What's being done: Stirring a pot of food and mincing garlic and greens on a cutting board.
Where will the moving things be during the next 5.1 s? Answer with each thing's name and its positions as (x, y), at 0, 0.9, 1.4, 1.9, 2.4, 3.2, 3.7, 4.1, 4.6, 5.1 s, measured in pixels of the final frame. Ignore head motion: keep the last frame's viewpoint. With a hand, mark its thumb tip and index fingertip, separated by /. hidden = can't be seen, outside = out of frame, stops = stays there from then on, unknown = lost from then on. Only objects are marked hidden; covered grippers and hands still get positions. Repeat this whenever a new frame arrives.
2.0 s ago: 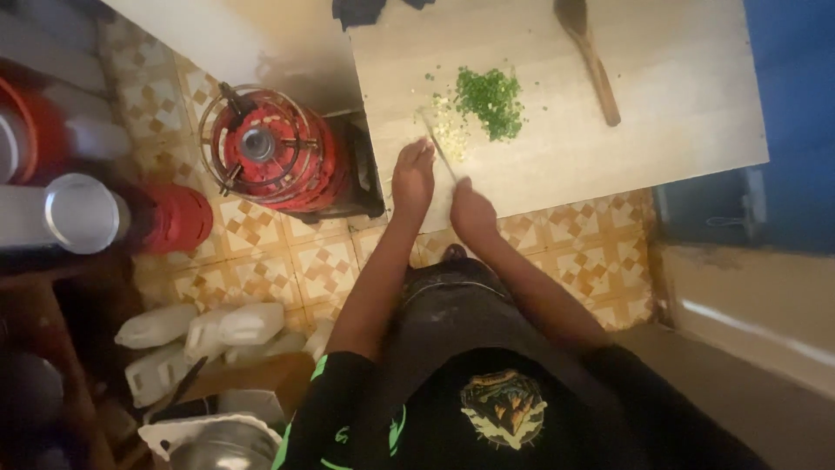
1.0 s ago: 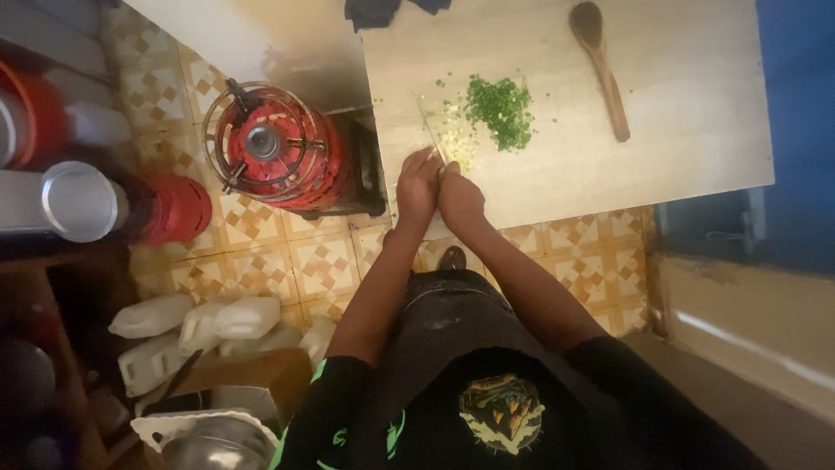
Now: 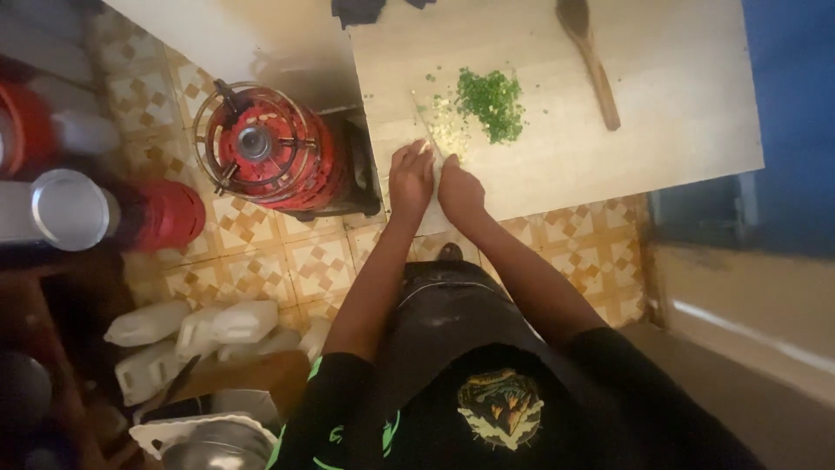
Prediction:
kitchen knife: (434, 141) (435, 161) (437, 166) (445, 188) (443, 145) (449, 144) (425, 154) (444, 188) (433, 176) (433, 161)
right hand: (447, 178)/(450, 175) (447, 193)/(451, 191) (445, 204)/(455, 184) (445, 237)/(462, 197) (456, 180)/(465, 163) (450, 185)/(466, 175) (436, 191)/(447, 176) (441, 231)/(464, 205) (438, 216)/(454, 192) (441, 200)/(452, 181)

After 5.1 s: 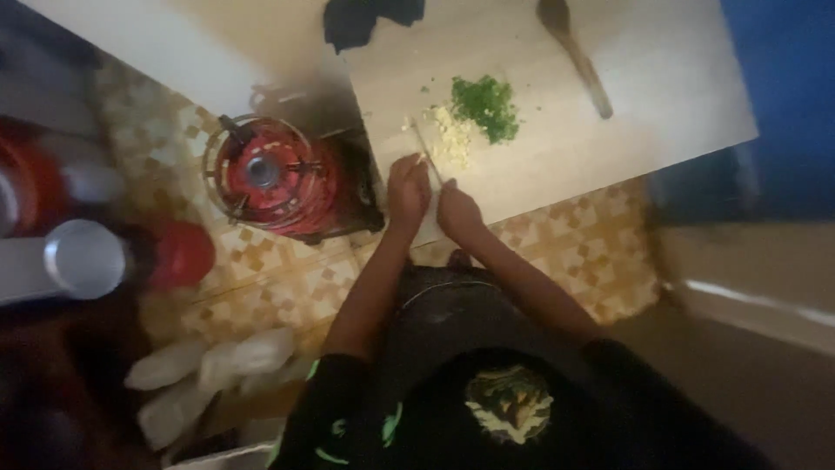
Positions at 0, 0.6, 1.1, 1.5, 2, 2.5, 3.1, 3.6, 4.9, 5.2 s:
kitchen knife: (434, 168) (449, 164) (426, 166) (431, 175) (433, 195) (440, 178) (413, 148) (417, 154) (422, 174) (414, 154)
right hand: (445, 205)/(454, 186) (459, 205)/(471, 187) (435, 197)/(440, 192) (437, 216)/(449, 191) (439, 233)/(453, 208) (447, 213)/(461, 195) (418, 179)/(428, 171) (426, 202)/(438, 178) (431, 208)/(442, 195) (420, 191)/(433, 170)

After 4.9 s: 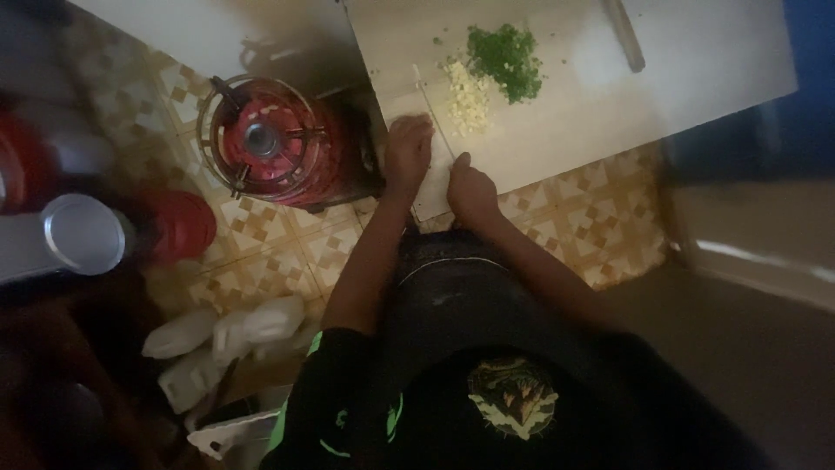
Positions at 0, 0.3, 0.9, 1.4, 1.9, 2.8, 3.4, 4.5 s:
kitchen knife: (445, 141) (435, 119) (441, 141) (459, 164) (448, 154) (446, 143) (454, 166) (512, 117)
right hand: (455, 178)/(467, 163) (442, 159)/(455, 136) (449, 185)/(465, 157) (460, 195)/(485, 178) (459, 194)/(472, 169) (452, 185)/(465, 160) (462, 207)/(478, 179) (464, 135)/(463, 129)

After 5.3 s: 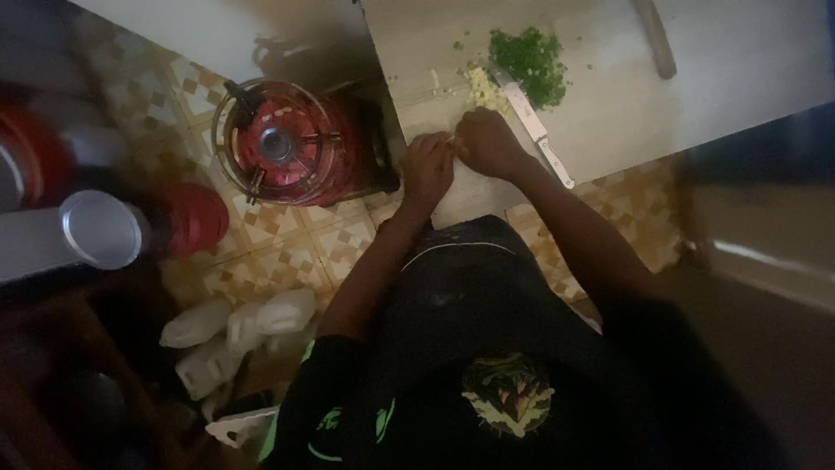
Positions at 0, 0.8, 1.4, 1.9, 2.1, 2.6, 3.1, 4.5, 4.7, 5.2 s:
kitchen knife: (532, 127) (532, 127) (532, 127) (532, 127) (532, 127) (529, 130) (481, 139) (486, 150) (472, 141) (460, 133)
pile of minced garlic: (481, 89) (481, 89) (481, 89) (481, 89) (481, 89) (481, 89) (481, 89) (486, 111) stops
sliver of garlic peel: (434, 80) (432, 66) (429, 56) hidden hidden hidden hidden hidden hidden hidden
left hand: (452, 144)/(452, 151) (448, 147)/(450, 138) (457, 147)/(455, 151) (461, 147)/(458, 144) (464, 133)/(458, 132) stops
right hand: (458, 142)/(470, 145) (437, 78)/(440, 82) (433, 74)/(434, 86) outside outside (544, 160)/(545, 143) (503, 174)/(505, 159) (499, 186)/(513, 169) (485, 171)/(498, 171) (471, 161)/(485, 145)

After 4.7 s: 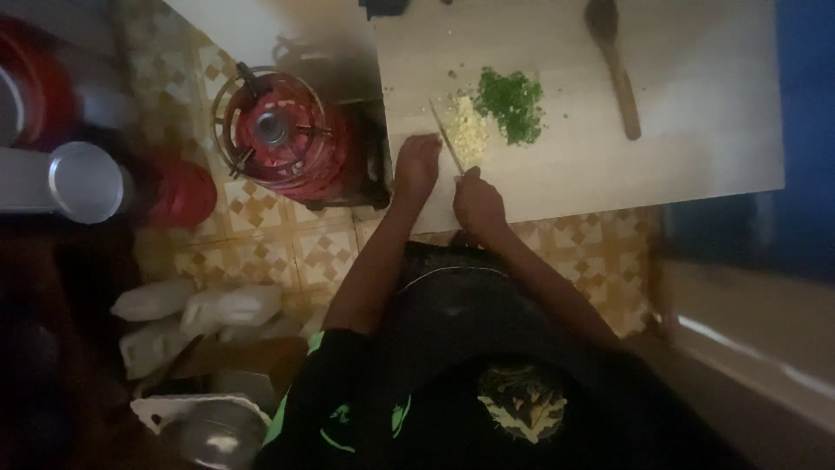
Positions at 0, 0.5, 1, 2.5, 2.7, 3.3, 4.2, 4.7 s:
right hand: (458, 180)/(471, 185) (449, 170)/(464, 160) (456, 190)/(469, 166) (471, 176)/(477, 161) (457, 182)/(466, 183) (449, 173)/(462, 156) (459, 189)/(475, 179) (443, 170)/(458, 160)

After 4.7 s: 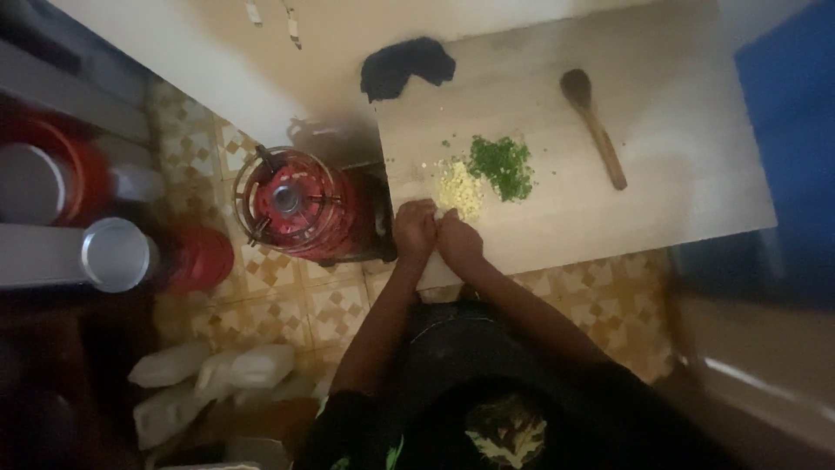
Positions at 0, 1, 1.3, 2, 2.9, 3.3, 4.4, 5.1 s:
kitchen knife: (438, 209) (444, 214) (442, 216) (437, 205) (435, 199) (448, 233) (447, 206) (443, 198)
right hand: (443, 229)/(457, 219) (452, 239)/(467, 230) (447, 236)/(463, 225) (451, 242)/(453, 227) (435, 226)/(448, 213) (451, 264)/(470, 241) (451, 229)/(462, 232) (448, 226)/(462, 214)

